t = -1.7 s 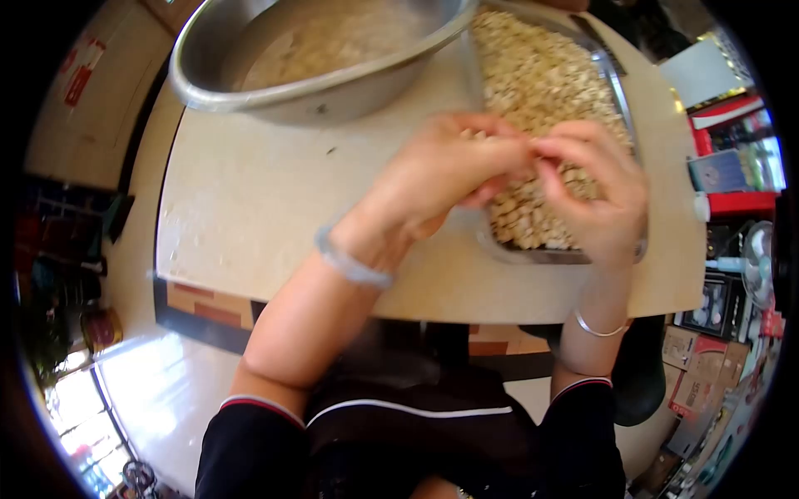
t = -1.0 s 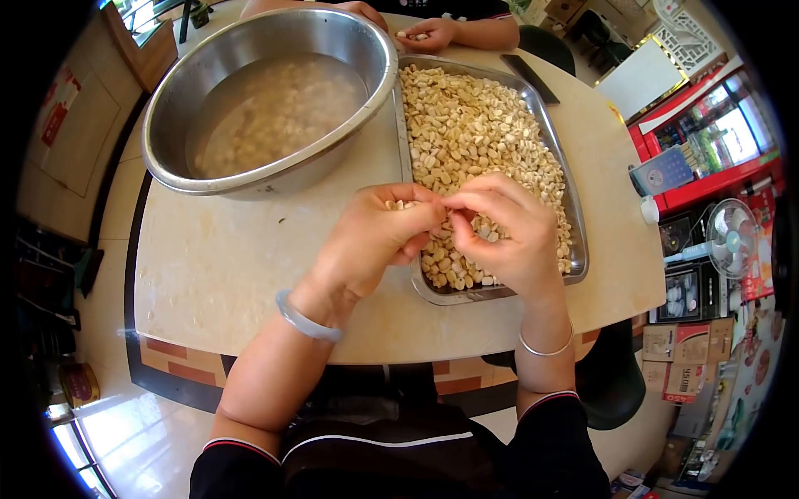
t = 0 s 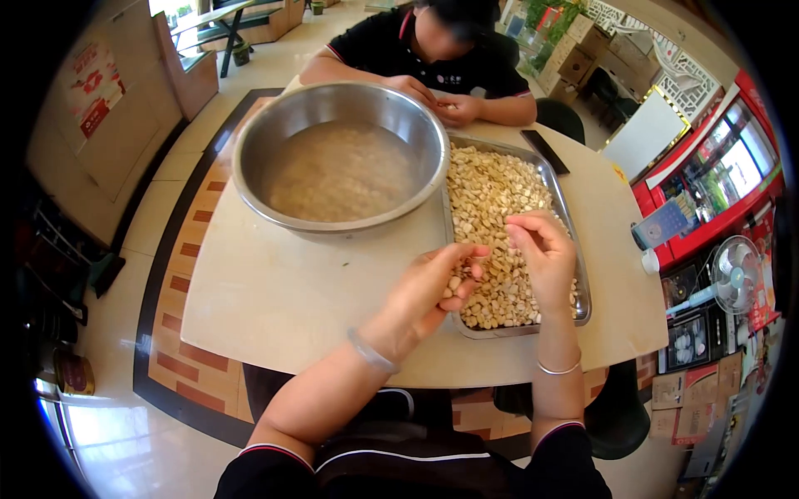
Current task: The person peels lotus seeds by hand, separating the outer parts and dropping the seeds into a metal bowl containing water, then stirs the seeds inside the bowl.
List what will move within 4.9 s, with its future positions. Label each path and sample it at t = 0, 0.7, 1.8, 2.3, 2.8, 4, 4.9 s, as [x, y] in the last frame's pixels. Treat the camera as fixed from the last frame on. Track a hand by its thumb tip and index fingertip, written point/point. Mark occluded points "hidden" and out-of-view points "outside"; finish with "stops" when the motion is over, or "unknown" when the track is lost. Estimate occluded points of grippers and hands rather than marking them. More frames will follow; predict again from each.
handful of lotus seeds: [454, 282] [209, 177] [188, 217] [234, 202] [304, 155] [286, 119] [290, 118]
left hand: [469, 243]/[486, 250] [224, 140]/[220, 142] [193, 174]/[210, 166] [238, 129]/[256, 140] [311, 84]/[346, 130] [327, 104]/[331, 118] [325, 110]/[335, 110]
right hand: [512, 228]/[510, 221] [330, 188]/[323, 147] [433, 205]/[430, 199] [317, 106]/[318, 83] [352, 119]/[346, 105] stops

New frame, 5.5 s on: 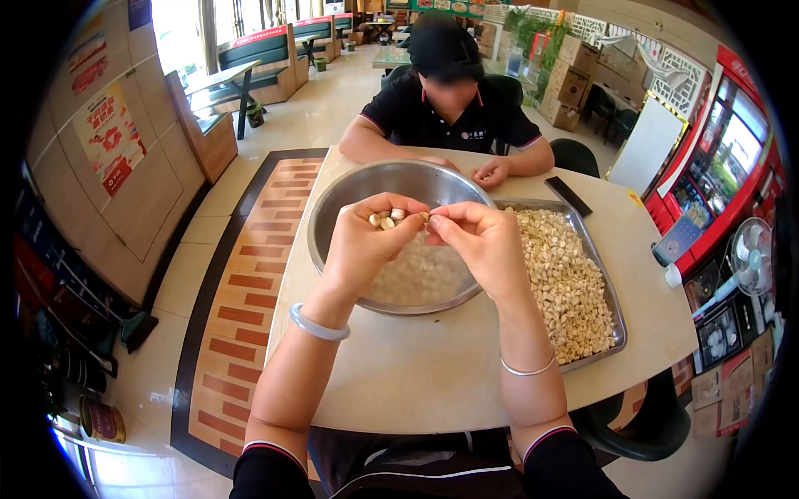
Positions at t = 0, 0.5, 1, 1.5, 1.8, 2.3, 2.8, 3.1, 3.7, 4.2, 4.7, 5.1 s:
handful of lotus seeds: [387, 218] [367, 218] [376, 234] [382, 223] [383, 224] [379, 223] [389, 239] [387, 236] [372, 221] [376, 226] [370, 220] [374, 226]
pale lotus seed: [426, 217] [387, 182] [404, 195] [424, 221] [418, 221] [426, 219] hidden hidden hidden hidden hidden hidden
pale lotus seed: hidden hidden hidden hidden hidden hidden hidden [412, 211] [422, 208] [426, 225] [416, 210] [424, 221]
left hand: [421, 214]/[422, 214] [379, 186]/[389, 186] [394, 197]/[405, 203] [420, 220]/[425, 226] [415, 223]/[421, 231] [415, 214]/[423, 224] [378, 181]/[421, 214] [387, 187]/[415, 209] [407, 209]/[417, 217] [413, 222]/[417, 230] [400, 209]/[408, 216] [416, 216]/[415, 232]
right hand: [435, 217]/[429, 219] [431, 245]/[429, 248] [424, 204]/[416, 184] [434, 228]/[427, 215] [431, 229]/[424, 216] [430, 227]/[424, 213] [415, 231]/[420, 217] [417, 215]/[411, 205] [425, 218]/[430, 207] [432, 216]/[431, 222] [432, 224]/[425, 218] [434, 228]/[431, 219]

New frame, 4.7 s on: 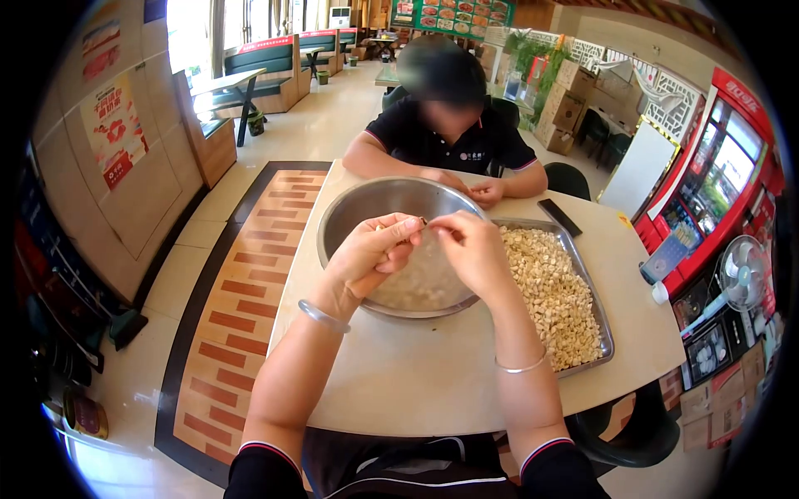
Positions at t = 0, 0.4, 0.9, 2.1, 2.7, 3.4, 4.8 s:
handful of lotus seeds: [382, 228] [386, 234] [390, 235] [391, 242] [391, 237] [401, 254] [387, 234]
pale lotus seed: [423, 222] [432, 231] [435, 234] [418, 215] [428, 235] [492, 234] hidden
left hand: [411, 220]/[417, 227] [424, 227]/[422, 241] [425, 230]/[425, 243] [405, 211]/[418, 221] [423, 232]/[429, 244] [414, 212]/[432, 237] [415, 235]/[421, 243]
right hand: [437, 236]/[430, 230] [440, 238]/[438, 230] [442, 244]/[441, 235] [435, 234]/[429, 222] [436, 245]/[435, 230] [486, 245]/[488, 230] [426, 238]/[423, 227]

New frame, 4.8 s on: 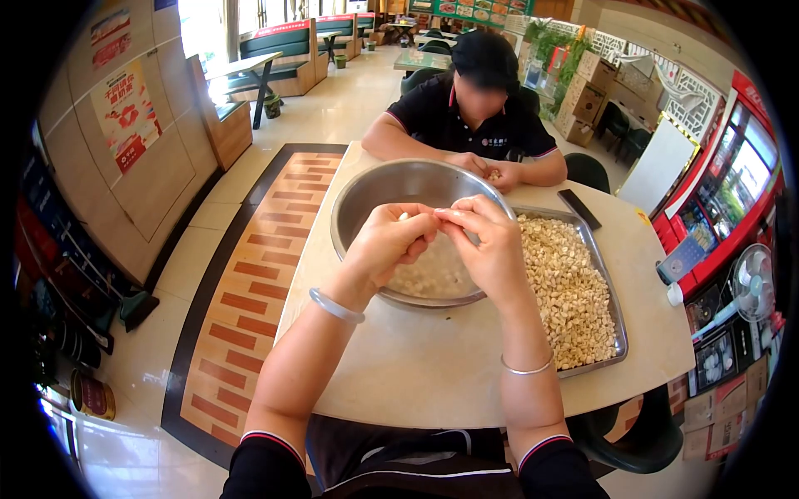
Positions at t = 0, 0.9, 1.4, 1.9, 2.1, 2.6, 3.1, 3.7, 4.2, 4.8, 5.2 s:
handful of lotus seeds: [404, 217] hidden hidden [406, 234] [411, 234] [408, 234] [416, 241] [409, 239] [407, 239] stops
pale lotus seed: [437, 216] hidden hidden [436, 209] [438, 207] [434, 209] [503, 211] hidden hidden hidden hidden
pale lotus seed: hidden hidden hidden hidden hidden hidden hidden [431, 225] [429, 227] [439, 211] [439, 211]
left hand: [434, 220]/[440, 228] [438, 214]/[441, 228] [426, 213]/[432, 225] [425, 207]/[438, 217] [428, 207]/[440, 217] [429, 209]/[436, 216] [435, 201]/[452, 221] [426, 203]/[443, 219] [425, 213]/[444, 211] [428, 205]/[441, 215] [428, 206]/[433, 219]
right hand: [446, 223]/[443, 211] [473, 209]/[464, 202] [456, 238]/[447, 229] [456, 204]/[449, 198] [442, 207]/[439, 202] [444, 253]/[434, 245] [503, 220]/[503, 208] [443, 218]/[443, 216] [454, 260]/[450, 256] [447, 217]/[448, 212] [454, 211]/[456, 214]

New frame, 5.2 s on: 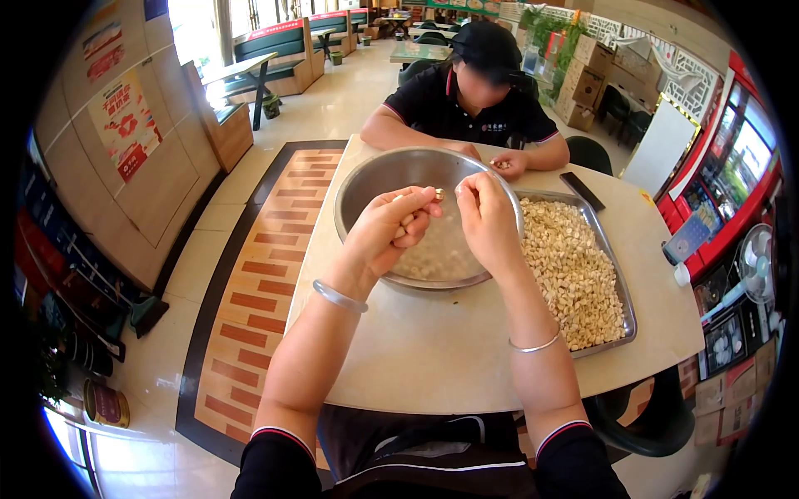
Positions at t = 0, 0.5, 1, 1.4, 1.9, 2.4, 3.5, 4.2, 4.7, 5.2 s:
left hand: [427, 189]/[434, 202] [422, 190]/[430, 198] [431, 196]/[435, 213] [431, 194]/[438, 209] [434, 194]/[444, 209] [431, 188]/[443, 200] [431, 182]/[438, 202] [419, 185]/[425, 194] [431, 195]/[433, 198] [440, 202]/[441, 212]
right hand: [454, 193]/[457, 197] [441, 206]/[437, 187] [449, 206]/[448, 193] [452, 201]/[448, 195] [451, 202]/[456, 199] [459, 193]/[451, 181] [445, 200]/[454, 187] [452, 214]/[446, 202] [446, 202]/[438, 187] [446, 213]/[447, 200]

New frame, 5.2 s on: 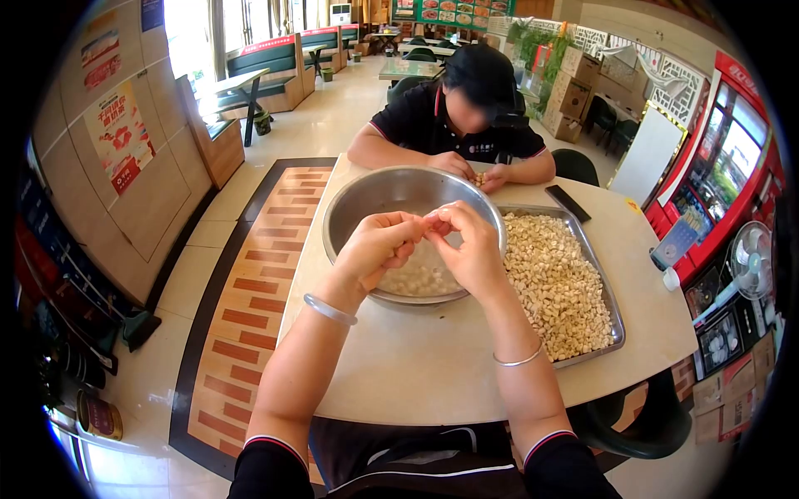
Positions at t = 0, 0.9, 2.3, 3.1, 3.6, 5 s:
left hand: [422, 221]/[424, 230] [395, 191]/[428, 220] [400, 204]/[412, 217] [402, 204]/[416, 215] [415, 212]/[420, 228] [390, 198]/[403, 205]
right hand: [429, 231]/[429, 218] [517, 239]/[519, 223] [425, 234]/[424, 230] [434, 228]/[431, 221] [430, 223]/[428, 214] [440, 231]/[443, 229]

